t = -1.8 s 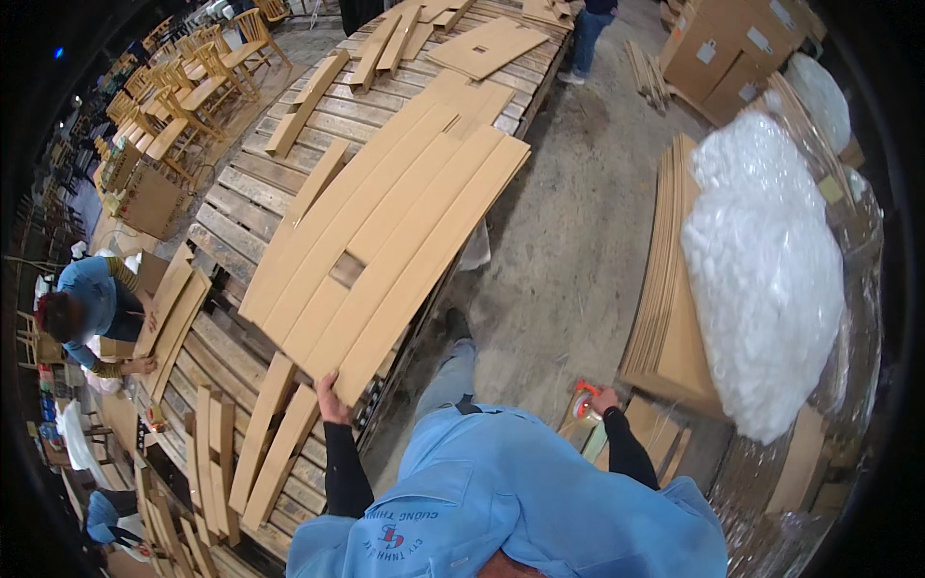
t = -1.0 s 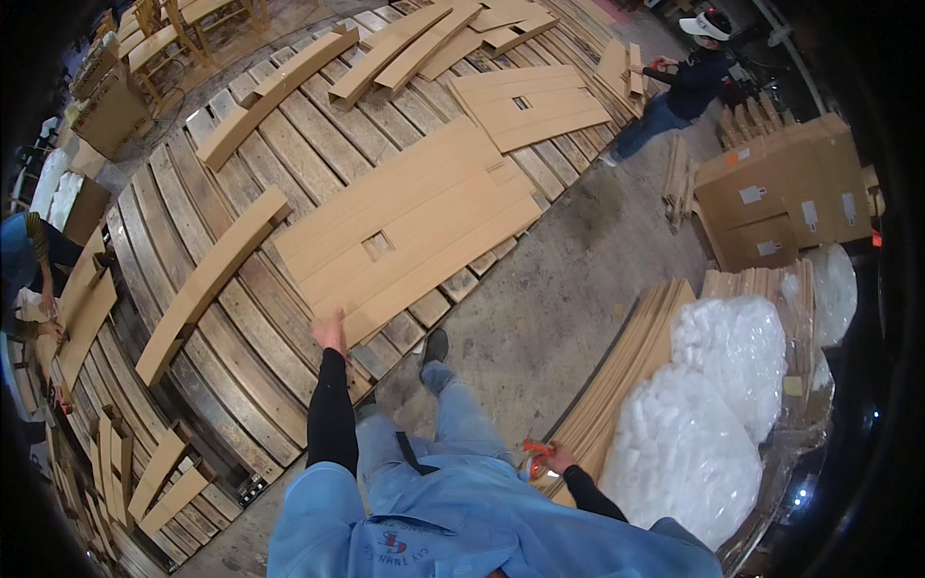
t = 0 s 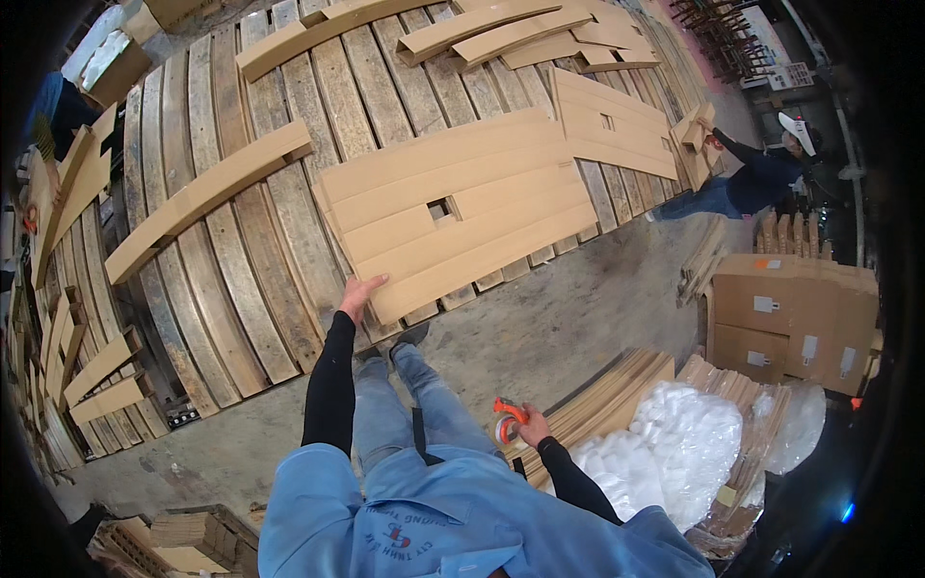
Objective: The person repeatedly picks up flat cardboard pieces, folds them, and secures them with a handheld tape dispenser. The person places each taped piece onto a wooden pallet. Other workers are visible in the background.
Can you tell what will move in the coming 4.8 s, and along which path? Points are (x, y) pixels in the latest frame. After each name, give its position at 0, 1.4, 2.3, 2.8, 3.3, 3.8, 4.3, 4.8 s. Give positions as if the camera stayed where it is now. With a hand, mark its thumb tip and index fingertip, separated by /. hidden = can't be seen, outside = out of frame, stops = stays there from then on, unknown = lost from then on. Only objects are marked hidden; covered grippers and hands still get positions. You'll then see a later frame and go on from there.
orange tape dispenser: (509, 420) (593, 375) (588, 353) (581, 307) (520, 245) stops
creased cardboard piece with square hole: (460, 210) (608, 137) (610, 137) (432, 193) (311, 240) (318, 232) (321, 243) (317, 239)
stack of flat cardboard sheets: (613, 124) (641, 135) (649, 132) (474, 179) (311, 250) hidden hidden hidden
left hand: (381, 275)/(372, 268) (548, 142)/(536, 138) (557, 149)/(546, 143) (340, 284)/(325, 275) (257, 350)/(240, 353) (321, 331)/(312, 311) (309, 339)/(305, 326) (303, 337)/(296, 329)
right hand: (512, 423)/(523, 401) (589, 381)/(598, 377) (587, 360)/(594, 353) (575, 319)/(575, 307) (526, 242)/(527, 236) (505, 201)/(527, 184) (465, 200)/(480, 174) (389, 257)/(401, 239)

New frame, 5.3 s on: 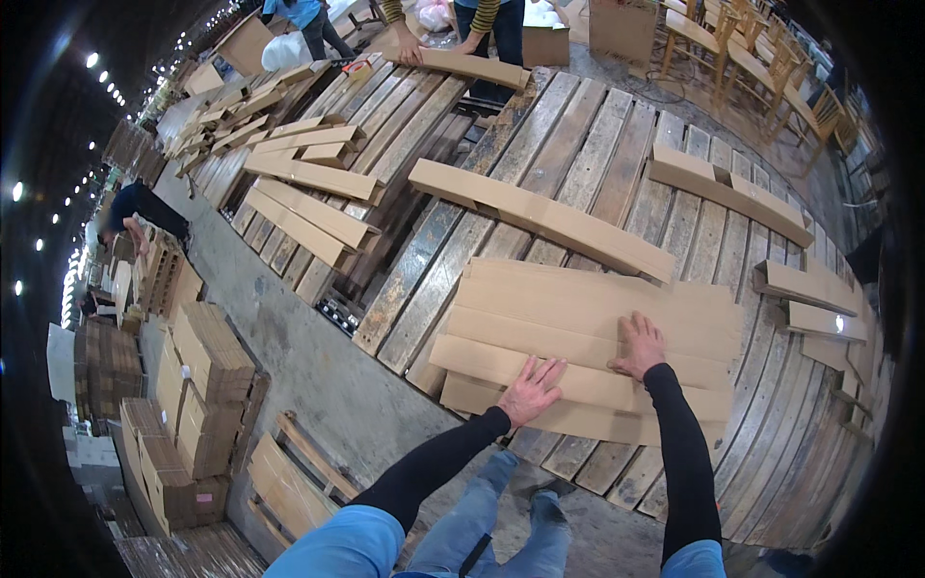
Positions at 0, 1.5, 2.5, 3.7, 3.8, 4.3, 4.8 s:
orange tape dispenser: (700, 508) (700, 508) (674, 486) (650, 458) (666, 412) (638, 415) (635, 421)
creased cardboard piece with square hole: (585, 347) (608, 369) (614, 378) (603, 387) (603, 387) (605, 385) (605, 377)
left hand: (553, 399)/(551, 391) (586, 399)/(595, 377) (600, 399)/(601, 380) (606, 404)/(608, 381) (605, 400)/(608, 380) (604, 400)/(609, 377) (613, 390)/(635, 373)
right hand: (613, 364)/(627, 318) (618, 404)/(620, 359) (674, 489)/(680, 480) (650, 467)/(660, 444) (664, 418)/(673, 393) (636, 418)/(637, 403) (631, 437)/(636, 415)

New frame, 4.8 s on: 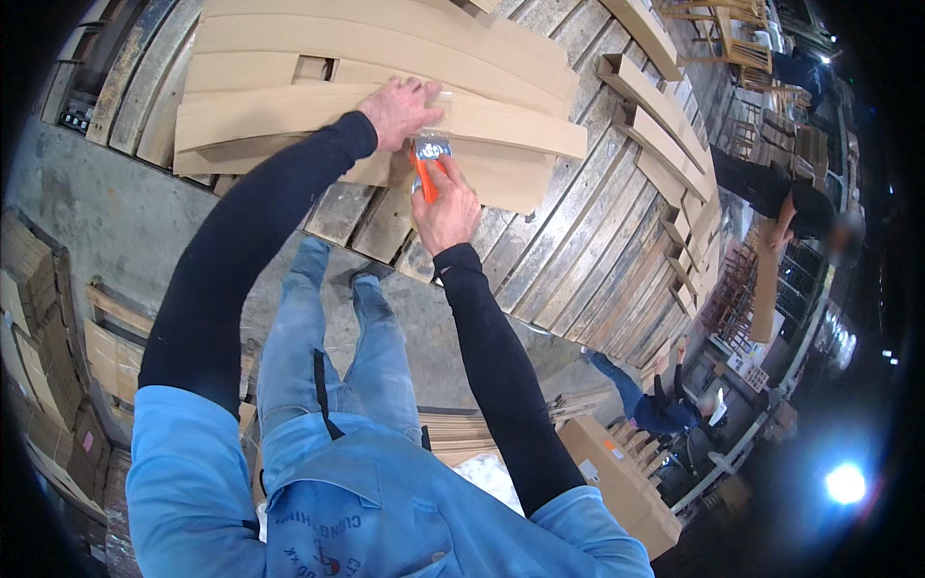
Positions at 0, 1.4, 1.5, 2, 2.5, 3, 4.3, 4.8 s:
orange tape dispenser: (428, 169) (425, 173) (432, 185) (410, 184) (435, 260) (456, 321) (474, 246) (501, 269)
creased cardboard piece with square hole: (387, 116) (390, 139) (386, 131) (385, 137) (382, 132) (373, 122) outside outside
creased cardboard piece with square hole: (376, 61) (376, 61) (376, 61) (376, 61) (376, 61) (376, 61) (376, 61) (372, 112)
left hand: (398, 133)/(430, 114) (376, 167)/(387, 124) (376, 158)/(385, 112) (383, 165)/(381, 139) (394, 142)/(395, 119) (394, 145)/(414, 108) (266, 237)/(281, 196) (307, 168)/(326, 147)
right hand: (423, 193)/(429, 165) (420, 212)/(423, 176) (424, 223)/(428, 186) (407, 212)/(408, 188) (396, 179)/(401, 179) (457, 322)/(460, 301) (481, 256)/(494, 245) (435, 252)/(468, 216)

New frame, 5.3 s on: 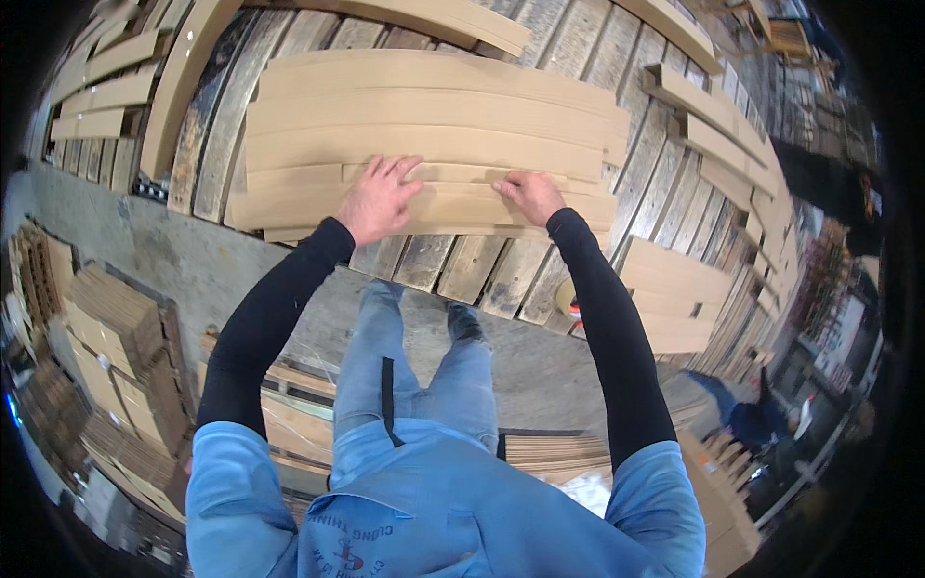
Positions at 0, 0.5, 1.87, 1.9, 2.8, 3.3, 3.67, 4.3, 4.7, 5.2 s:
orange tape dispenser: (569, 301) (569, 301) (584, 298) (584, 296) (461, 161) (498, 194) (463, 154) (490, 207) (461, 186) (488, 225)
creased cardboard piece with square hole: (431, 152) (425, 157) (443, 165) (441, 164) (433, 161) (434, 156) (437, 157) (438, 161) (435, 172) (435, 170)
left hand: (403, 214)/(400, 206) (413, 233)/(409, 221) (430, 200)/(414, 184) (428, 199)/(412, 183) (431, 190)/(418, 174) (433, 186)/(419, 172) (439, 190)/(426, 177) (448, 184)/(469, 154) (433, 194)/(429, 151) (431, 185)/(420, 168)
right hand: (494, 185)/(503, 184) (470, 137)/(465, 88) (578, 301)/(582, 305) (577, 300)/(581, 304) (469, 185)/(463, 165) (501, 210)/(505, 177) (468, 165)/(467, 152) (493, 233)/(489, 205) (472, 218)/(462, 186) (492, 255)/(484, 224)

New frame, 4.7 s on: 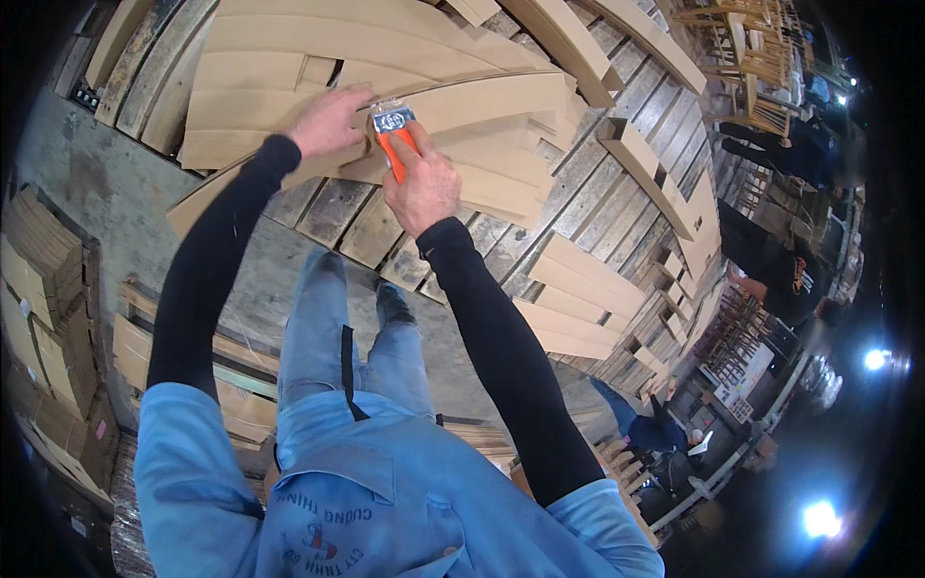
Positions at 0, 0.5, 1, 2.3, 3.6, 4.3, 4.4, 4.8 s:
orange tape dispenser: (393, 140) (412, 189) (419, 190) (483, 279) (489, 348) (422, 388) (407, 397) (397, 393)
creased cardboard piece with square hole: (369, 127) (369, 126) (370, 154) (340, 149) hidden hidden hidden hidden
left hand: (361, 144)/(370, 99) (361, 135)/(355, 116) (365, 176)/(375, 149) (354, 171)/(372, 144) (243, 304)/(214, 287) outside outside unknown
right hand: (395, 175)/(394, 139) (408, 219)/(407, 183) (404, 223)/(403, 189) (485, 283)/(495, 256) (486, 330)/(488, 320) (419, 357)/(421, 353) (403, 355)/(406, 351) (393, 340)/(395, 336)

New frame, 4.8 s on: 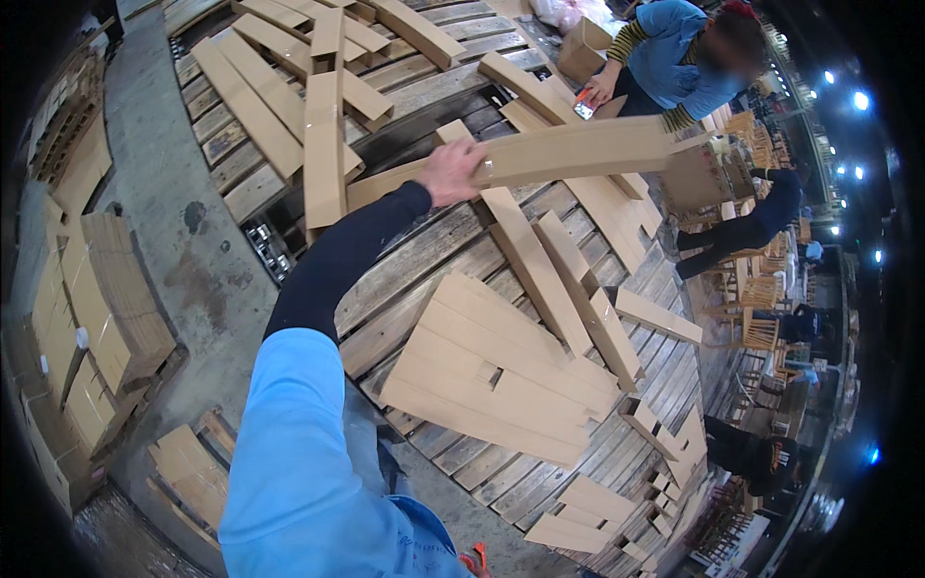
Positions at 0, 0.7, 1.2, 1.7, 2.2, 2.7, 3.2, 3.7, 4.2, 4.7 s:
orange tape dispenser: (474, 561) (488, 522) (485, 506) (487, 489) (508, 482) (535, 488) stops
creased cardboard piece with square hole: (499, 162) outside (256, 75) (256, 75) (256, 75) hidden hidden hidden hidden hidden
creased cardboard piece with square hole: (509, 380) (509, 380) (509, 380) (506, 374) (486, 382) (485, 366) (492, 400) (481, 400) (474, 409) (482, 425)
left hand: (473, 187)/(477, 150) (220, 7)/(213, 21) (360, 171)/(347, 167) (406, 370)/(406, 340) (375, 375)/(348, 355) (335, 347)/(336, 339) (412, 415)/(410, 398) (443, 418)/(449, 404) (438, 418)/(439, 413) (446, 441)/(453, 435)
right hand: (469, 529)/(468, 527) (479, 487)/(477, 484) (477, 486)/(475, 483) (487, 494)/(487, 489) (505, 485)/(511, 483) (504, 456)/(521, 444) (476, 433)/(482, 423) (487, 394)/(508, 363) (486, 434)/(493, 419) (479, 448)/(483, 433)

